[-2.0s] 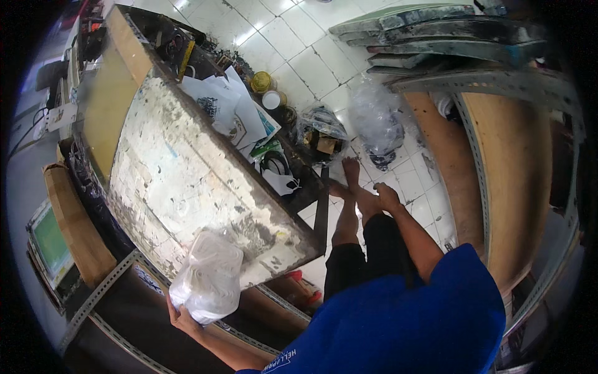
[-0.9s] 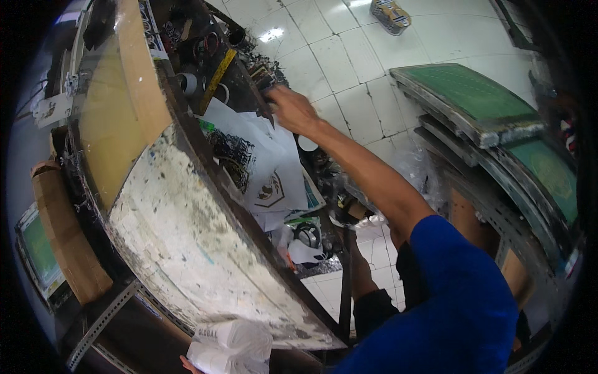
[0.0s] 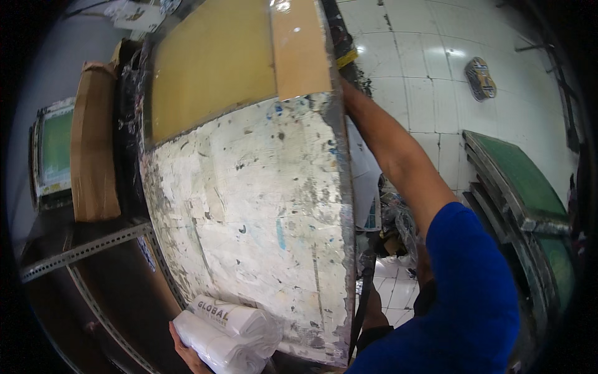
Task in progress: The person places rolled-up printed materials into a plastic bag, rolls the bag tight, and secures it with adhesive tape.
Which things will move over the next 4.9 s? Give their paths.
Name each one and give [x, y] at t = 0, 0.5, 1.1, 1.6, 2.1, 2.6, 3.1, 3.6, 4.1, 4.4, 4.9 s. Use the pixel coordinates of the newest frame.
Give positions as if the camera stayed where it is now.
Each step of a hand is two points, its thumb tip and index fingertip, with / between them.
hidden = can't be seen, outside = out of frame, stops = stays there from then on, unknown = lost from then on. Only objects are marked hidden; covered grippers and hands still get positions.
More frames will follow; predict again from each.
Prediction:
clear plastic bag of rolled white prints: [227, 335] [230, 327] [243, 303] [242, 309] [254, 317] [244, 322] [241, 318] stops
clear tape roll with green core: [345, 81] [375, 96] outside outside outside outside [151, 362] [149, 371] outside outside outside
clear tape strip: hidden hidden hidden hidden hidden hidden hidden hidden [143, 355] [138, 372] outside
left hand: [200, 341]/[186, 321] [198, 336]/[180, 318] [209, 319]/[184, 301] [209, 329]/[192, 309] [209, 341]/[200, 314] [188, 334]/[193, 309] [170, 343]/[159, 329] [137, 334]/[139, 332] [120, 316]/[118, 314] [110, 334]/[111, 332] [105, 357]/[103, 354]
right hand: [305, 75]/[302, 65] [379, 112]/[381, 103] [421, 346]/[426, 340] outside outside outside [179, 366]/[171, 367] outside outside outside outside

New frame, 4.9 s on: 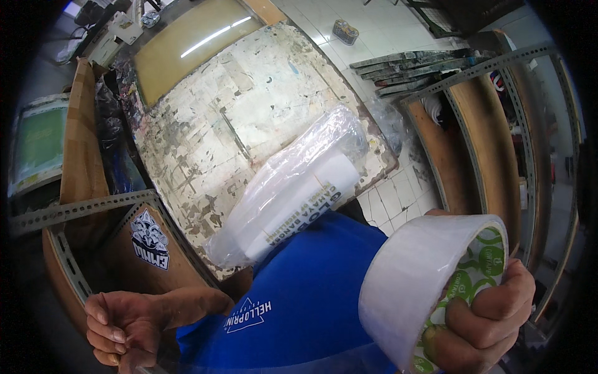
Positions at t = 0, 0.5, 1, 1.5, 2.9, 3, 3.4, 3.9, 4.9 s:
clear tape roll with green core: [435, 292] [410, 127] [381, 152] stops
clear tape strip: [280, 367] [270, 365] [270, 360] [257, 300] [268, 198] [270, 197] [272, 190] [260, 173] [261, 172]
left hand: [119, 363]/[113, 356] [117, 364]/[118, 345] [114, 357]/[112, 332] [120, 268]/[119, 259] [227, 166]/[217, 171] [230, 167]/[220, 171] [233, 162]/[223, 166] [235, 163]/[226, 168] [249, 150]/[247, 157]
right hand: [402, 369]/[421, 360] [408, 130]/[422, 141] [376, 160]/[400, 136] [377, 287]/[369, 276] [311, 228]/[313, 231] [309, 228]/[313, 231] [316, 215]/[325, 206] [297, 183]/[286, 174] [296, 177]/[292, 171]

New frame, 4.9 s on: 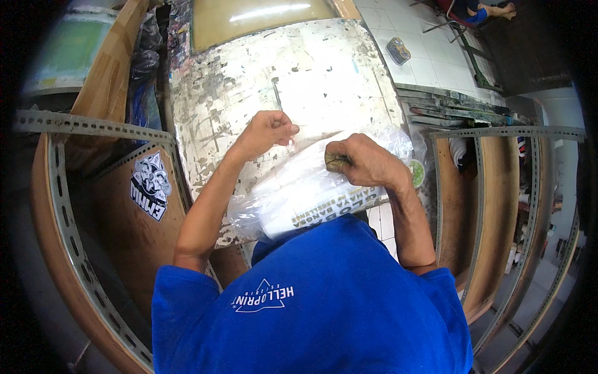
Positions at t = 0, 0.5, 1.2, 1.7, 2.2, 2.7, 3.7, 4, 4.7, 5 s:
clear plastic bag of rolled white prints: [318, 185] [319, 187] [320, 190] [322, 191] [321, 188] [323, 191] [333, 184] stops
clear tape roll with green core: [415, 173] [415, 173] [415, 173] [415, 173] [415, 173] [415, 173] [415, 173] [411, 175] [443, 197] [439, 195]
clear tape strip: [304, 151] [301, 147] [308, 154] [314, 161] hidden hidden hidden hidden hidden hidden
left hand: [296, 126]/[291, 132] [298, 128]/[294, 135] [303, 143]/[297, 149] [305, 163]/[297, 159] [282, 154]/[276, 146] [275, 214]/[265, 183] [233, 207]/[234, 205] [236, 167]/[237, 161] [427, 193]/[436, 172] [417, 173]/[418, 167]
right hand: [339, 167]/[337, 161] [333, 165]/[330, 158] [334, 163]/[330, 156] [333, 169]/[334, 157] [326, 201]/[305, 162] [348, 171]/[341, 139] [411, 160]/[418, 137] [405, 185]/[413, 170] [417, 223]/[431, 208] [415, 222]/[429, 204]

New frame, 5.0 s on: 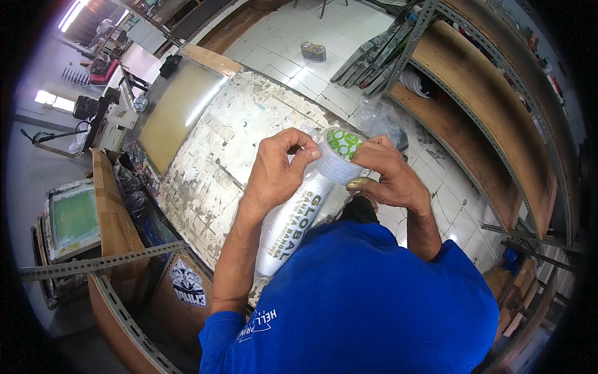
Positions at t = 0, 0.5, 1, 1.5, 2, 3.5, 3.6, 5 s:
clear tape roll with green core: [340, 154] [332, 155] [355, 160] [367, 152] [406, 267] [356, 137] stops
clear tape strip: hidden hidden [286, 155] [286, 167] [259, 344] [250, 310] [256, 281] [290, 156]
left hand: [314, 154]/[313, 148] [290, 148]/[281, 151] [245, 146]/[238, 150] [221, 173]/[213, 177] [136, 357]/[125, 335] [129, 288]/[128, 282] [139, 262]/[137, 264] [267, 145]/[261, 153]
right hand: [353, 191]/[349, 167] [341, 189]/[337, 150] [352, 173]/[353, 139] [361, 160]/[364, 145] [398, 267]/[413, 310] [365, 323]/[347, 293] [361, 291]/[347, 264] [322, 187]/[315, 173]

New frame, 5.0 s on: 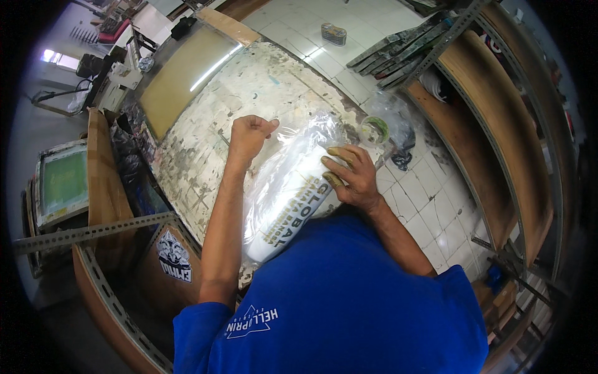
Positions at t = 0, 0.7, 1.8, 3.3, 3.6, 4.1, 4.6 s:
clear plastic bag of rolled white prints: [294, 189] [294, 190] [286, 198] [281, 204] stops
clear tape roll with green core: [374, 130] [374, 130] [374, 130] [275, 176] [299, 156] [309, 138] [316, 137]
left hand: [277, 123]/[269, 130] [291, 139]/[284, 146] [229, 216]/[236, 213] [241, 199]/[237, 193] [202, 188]/[200, 190] [191, 195]/[187, 200] [184, 213]/[179, 218]
right hand: [330, 176]/[327, 161] [323, 128]/[332, 109] [330, 129]/[335, 109] [288, 215]/[268, 193] [296, 191]/[287, 152] [296, 160]/[289, 130] [297, 154]/[297, 125]

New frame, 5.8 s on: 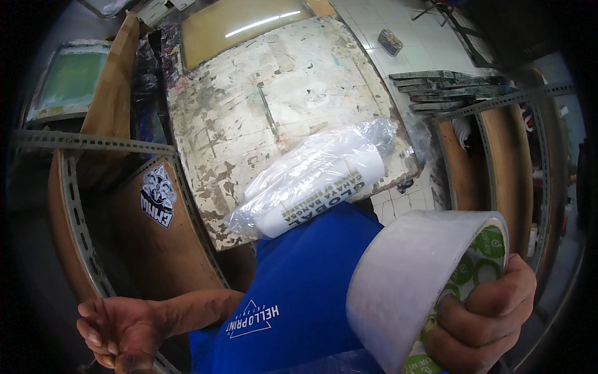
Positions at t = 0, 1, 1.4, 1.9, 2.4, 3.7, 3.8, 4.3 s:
clear tape roll with green core: [428, 292] [403, 148] stops
clear tape strip: [280, 367] [260, 368] outside [208, 212] [226, 204] [245, 205] [248, 202] [238, 188]
left hand: outside/[110, 353] outside/[107, 350] [114, 370]/[109, 340] [134, 183]/[133, 191] [187, 167]/[181, 169] [214, 168]/[202, 170] [216, 168]/[204, 169] [220, 165]/[209, 168]
right hand: [419, 362]/[424, 357] [395, 148]/[409, 130] [344, 369]/[348, 357] [303, 259]/[280, 221] [312, 261]/[280, 216] [299, 257]/[284, 231] [296, 256]/[288, 235] [282, 238]/[261, 226]

